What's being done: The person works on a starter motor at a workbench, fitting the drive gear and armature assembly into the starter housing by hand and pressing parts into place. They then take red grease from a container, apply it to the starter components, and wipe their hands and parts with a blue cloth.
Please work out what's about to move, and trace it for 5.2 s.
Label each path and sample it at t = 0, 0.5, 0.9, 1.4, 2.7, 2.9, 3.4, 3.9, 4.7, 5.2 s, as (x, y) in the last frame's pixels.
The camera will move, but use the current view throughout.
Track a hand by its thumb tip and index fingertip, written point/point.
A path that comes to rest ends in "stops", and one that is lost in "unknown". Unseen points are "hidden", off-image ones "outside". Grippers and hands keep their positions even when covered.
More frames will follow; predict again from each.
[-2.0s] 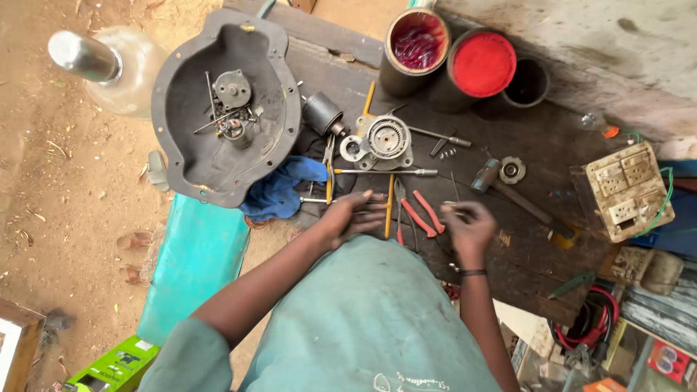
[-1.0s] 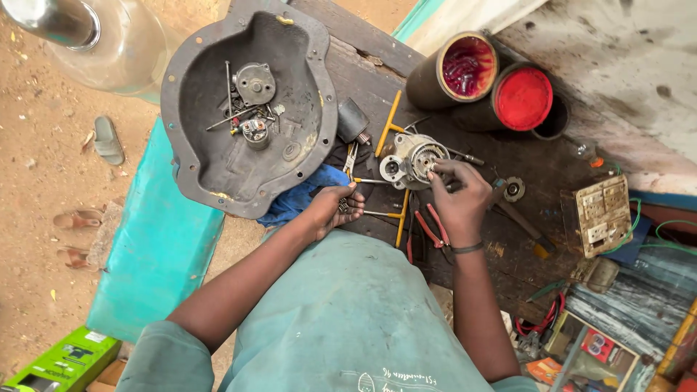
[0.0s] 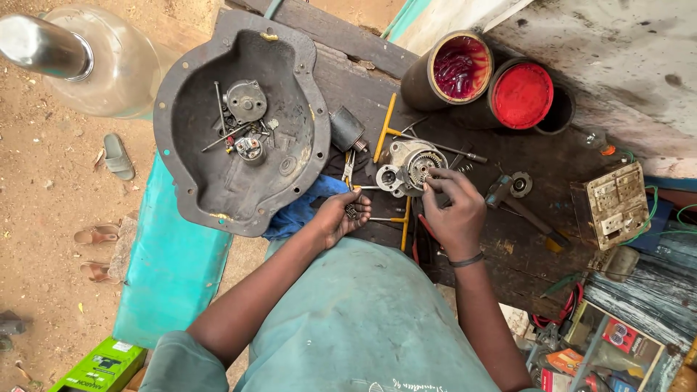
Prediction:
small metal planet gears: (353, 211) (390, 213) (413, 192) (400, 191) (422, 171) (419, 170) hidden hidden hidden hidden
left hand: (357, 188)/(365, 204) (390, 196)/(419, 194) (388, 196)/(405, 189) (377, 188)/(392, 190) (377, 197)/(390, 189) (377, 192)/(389, 190) (378, 182)/(373, 174) (385, 151)/(384, 147) (384, 184)/(379, 177) (386, 183)/(382, 177)
right hand: (428, 187)/(430, 180) (395, 226)/(399, 207) (427, 191)/(433, 180) (434, 171)/(435, 164) (419, 178)/(421, 165) (424, 178)/(422, 160) (427, 176)/(439, 150) (429, 184)/(452, 159) (475, 123)/(495, 98) (462, 106)/(469, 96)

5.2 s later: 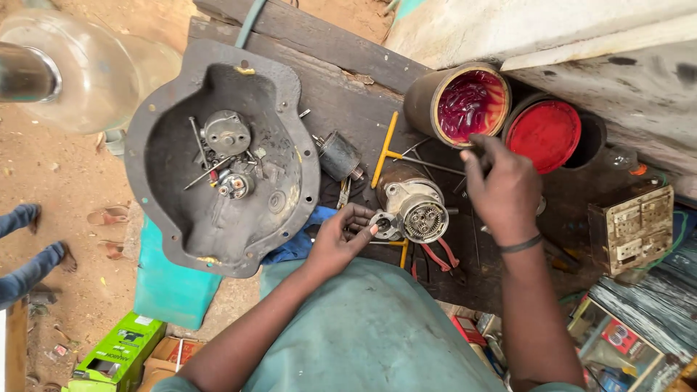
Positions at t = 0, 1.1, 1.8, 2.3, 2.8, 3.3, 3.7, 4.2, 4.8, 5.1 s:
silver starter motor housing with ring gear: (414, 209) (413, 209) (416, 247) (417, 239) (398, 245) (390, 257) (390, 257) (390, 257) (405, 240) (401, 243)
left hand: (376, 229)/(373, 217) (377, 231)/(374, 217) (406, 266)/(416, 216) (407, 247)/(414, 206) (395, 256)/(396, 223) (289, 287)/(284, 266) (284, 280)/(279, 261) (368, 270)/(352, 230) (376, 225)/(398, 201) (373, 228)/(398, 207)
right hand: (464, 153)/(473, 141) (432, 170)/(449, 134) (410, 287)/(430, 239) (390, 280)/(427, 239) (401, 267)/(425, 237) (410, 263)/(434, 246) (398, 271)/(406, 236) (399, 265)/(401, 237) (431, 238)/(451, 206) (404, 182)/(435, 138)

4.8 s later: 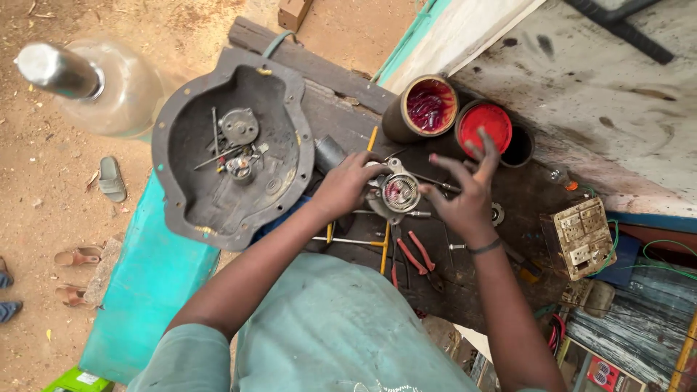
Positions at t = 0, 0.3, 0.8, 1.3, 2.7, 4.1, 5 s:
left hand: (370, 194)/(389, 170) (368, 196)/(389, 176) (374, 188)/(397, 172) (397, 218)/(396, 168) (378, 227)/(357, 174) (397, 218)/(398, 167) (379, 223)/(381, 173)
right hand: (417, 188)/(432, 163) (394, 157)/(417, 126) (390, 141)/(420, 129) (408, 236)/(407, 199) (403, 233)/(404, 205) (468, 206)/(425, 193) (396, 231)/(421, 207)

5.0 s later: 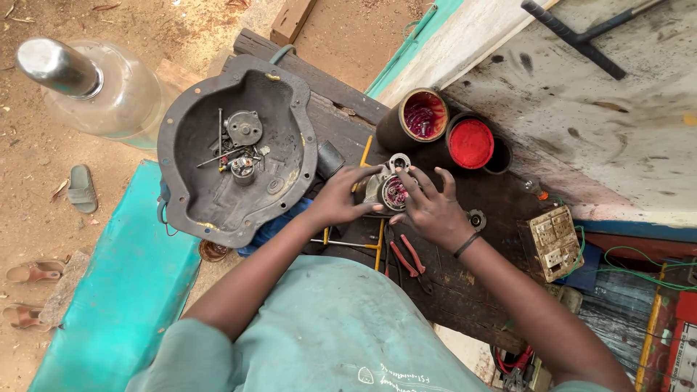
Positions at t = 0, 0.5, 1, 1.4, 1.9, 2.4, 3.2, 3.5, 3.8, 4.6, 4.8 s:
left hand: (378, 214)/(381, 168) (287, 223)/(281, 205) (288, 217)/(285, 200) (289, 216)/(285, 199) (291, 216)/(286, 199) (289, 223)/(286, 207) (286, 214)/(284, 199) (285, 210)/(282, 196) (282, 211)/(281, 197) (278, 215)/(273, 201) (278, 215)/(274, 201)
right hand: (393, 222)/(416, 201) (398, 216)/(409, 191) (390, 224)/(404, 204) (405, 203)/(408, 200) (386, 212)/(403, 205) (363, 220)/(390, 179) (381, 214)/(403, 189) (380, 207)/(402, 188) (396, 187)/(411, 170) (425, 150)/(433, 122) (473, 125)/(424, 122)

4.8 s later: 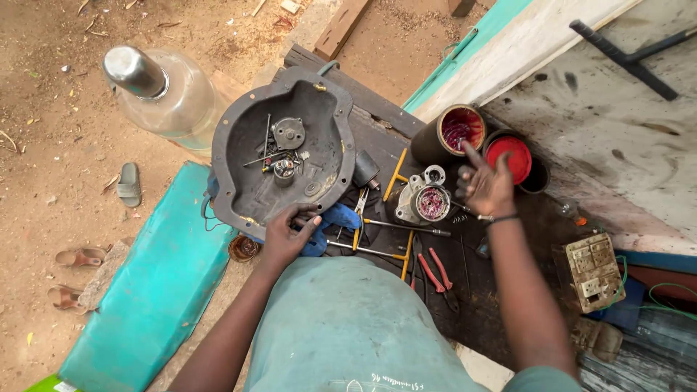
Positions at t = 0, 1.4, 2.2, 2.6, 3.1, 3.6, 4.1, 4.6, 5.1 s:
silver starter motor housing with ring gear: (425, 200) (425, 200) (425, 200) (438, 188) stops
blue cloth: (332, 223) (359, 231) (392, 240) (376, 242) stops
left hand: (318, 221)/(315, 208) (364, 231)/(363, 221) (399, 225)/(405, 234) (431, 167)/(430, 159) (398, 177)/(390, 172) stops
right hand: (510, 148)/(461, 143) (367, 265)/(385, 223) (398, 245)/(407, 230) (398, 205)/(451, 184) (414, 207)/(443, 182) (414, 204)/(445, 182) (410, 198)/(446, 181) stops

